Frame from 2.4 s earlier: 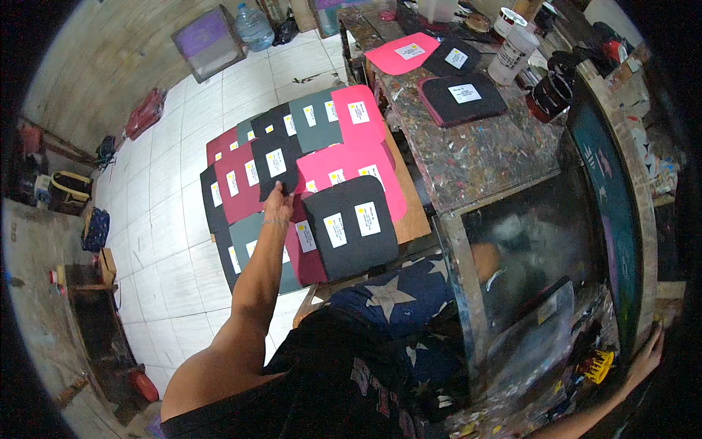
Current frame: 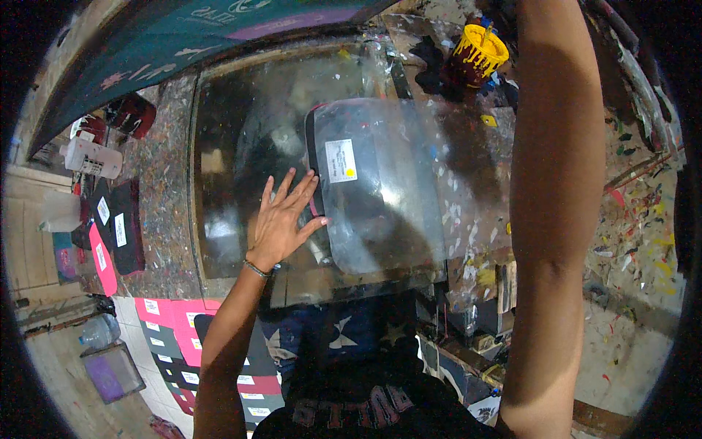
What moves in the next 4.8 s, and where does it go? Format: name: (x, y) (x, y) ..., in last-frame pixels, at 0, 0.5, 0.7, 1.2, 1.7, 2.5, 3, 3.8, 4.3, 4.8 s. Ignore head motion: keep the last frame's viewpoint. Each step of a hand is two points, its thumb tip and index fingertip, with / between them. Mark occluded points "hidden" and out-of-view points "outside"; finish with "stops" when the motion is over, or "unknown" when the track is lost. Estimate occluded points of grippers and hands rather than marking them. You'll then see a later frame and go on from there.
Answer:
wooden screen printing frame: hidden hidden hidden (181, 55) (260, 146) (262, 144) (266, 147) (257, 150) (261, 147) (248, 142)
small wooden squeegee: hidden hidden hidden hidden (359, 203) (358, 196) (354, 171) (340, 172) (350, 130) (353, 198)
black labeled fabric piece: (342, 162) (342, 162) (342, 163) (304, 185) stops
left hand: (326, 223)/(314, 178) (327, 223)/(316, 178) (326, 223)/(316, 180) (415, 204)/(376, 126) (299, 251)/(279, 232) (300, 254)/(279, 238) (298, 257)/(279, 239) (303, 258)/(286, 238) (305, 255)/(286, 236) (297, 252)/(274, 228)

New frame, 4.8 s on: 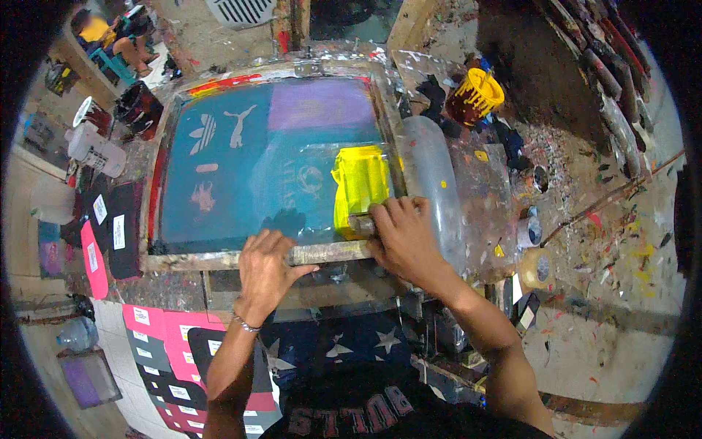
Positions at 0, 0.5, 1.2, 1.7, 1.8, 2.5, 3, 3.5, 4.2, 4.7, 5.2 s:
wooden screen printing frame: (274, 160) (263, 104) (232, 76) (243, 63) (245, 61) (250, 55) (268, 53) (252, 40) (262, 32) stops
small wooden squeegee: (370, 222) (407, 54) hidden hidden hidden hidden hidden hidden hidden hidden hidden
clear plastic sheet: (435, 187) (430, 200) (439, 204) (439, 204) (439, 204) (439, 204) (439, 204) (410, 193) (395, 211) stops
black labeled fabric piece: (365, 205) (365, 205) (360, 312) (276, 352) (240, 337) (179, 380) (172, 375) stops
left hand: (310, 269)/(290, 245) (446, 281)/(441, 252) (341, 260)/(336, 235) (271, 289)/(263, 273) (226, 324)/(221, 319) (201, 371)/(202, 369) (246, 285)/(240, 275) (420, 269)/(413, 235) (332, 242)/(327, 201) stops
right hand: (373, 232)/(378, 211) (389, 66)/(443, 75) (408, 8)/(460, 44) unknown

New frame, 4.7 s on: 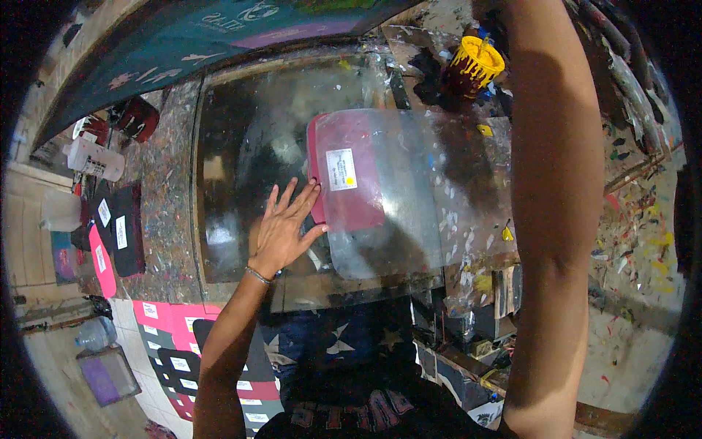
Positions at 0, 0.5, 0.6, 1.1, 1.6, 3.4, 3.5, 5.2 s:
wooden screen printing frame: (204, 30) (203, 33) (201, 32) (234, 100) (263, 155) (216, 128) (203, 113) (253, 29)
small wooden squeegee: hidden hidden hidden (363, 49) (358, 214) (359, 71) (349, 43) hidden
maroon labeled fabric piece: (346, 172) (345, 173) (343, 174) (343, 174) (343, 174) (343, 174) (343, 174) (176, 341)
left hand: (327, 228)/(318, 187) (324, 226)/(317, 187) (327, 224)/(322, 189) (268, 182)/(206, 112) (296, 256)/(280, 238) (319, 233)/(282, 208) (395, 255)/(375, 235) (186, 364)/(185, 364)

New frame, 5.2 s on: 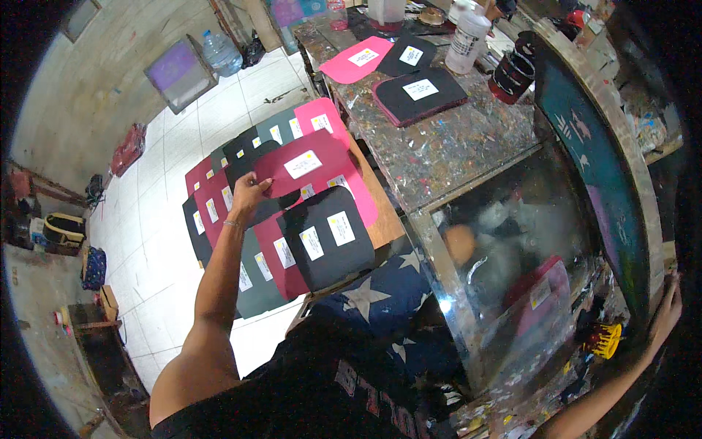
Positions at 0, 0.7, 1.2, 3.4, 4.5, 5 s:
wooden screen printing frame: (598, 176) (597, 171) (599, 160) hidden hidden hidden
left hand: (272, 179)/(270, 178) (323, 182)/(335, 186) (489, 394)/(482, 400) (497, 291)/(518, 272) (487, 292)/(517, 273) (488, 289)/(516, 272)

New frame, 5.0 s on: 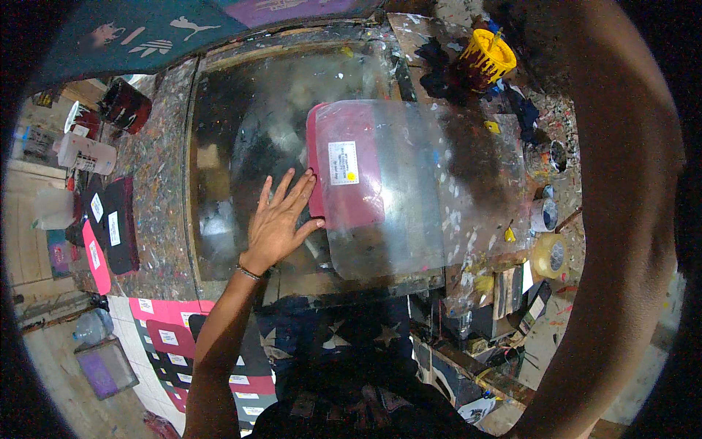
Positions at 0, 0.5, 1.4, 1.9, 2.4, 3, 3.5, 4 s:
wooden screen printing frame: hidden (203, 2) (258, 145) (255, 147) (254, 146) (236, 140) (176, 64) (196, 45)
small wooden squeegee: hidden hidden (358, 205) (360, 208) (348, 129) (364, 193) hidden hidden
clear plastic sheet: (389, 189) (389, 189) (389, 189) (389, 189) (389, 189) (434, 193) (471, 197) (482, 198)
left hand: (318, 223)/(313, 179) (427, 231)/(388, 132) (285, 255)/(266, 235) (288, 256)/(269, 236) (289, 256)/(269, 237) (267, 242)/(237, 215) (429, 248)/(429, 223) (367, 305)/(350, 261)

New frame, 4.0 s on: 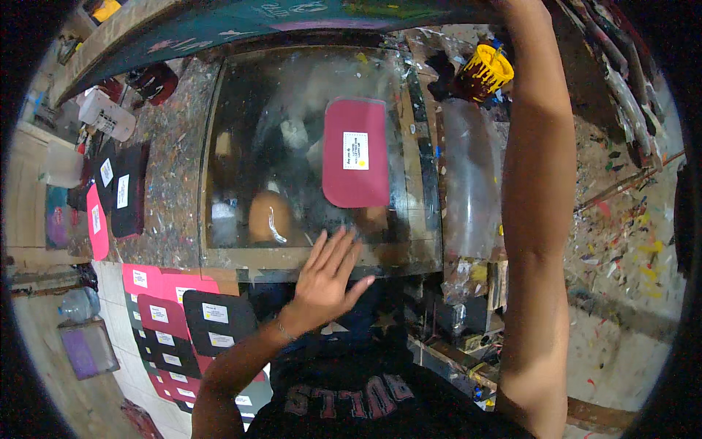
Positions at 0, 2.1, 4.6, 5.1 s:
wooden screen printing frame: (252, 20) outside hidden (231, 11)
gray labeled fabric piece: hidden (364, 150) (348, 152) (347, 154)
left hand: (365, 283)/(350, 237) (185, 291)/(187, 288) (319, 199)/(315, 164) (329, 199)/(324, 172)

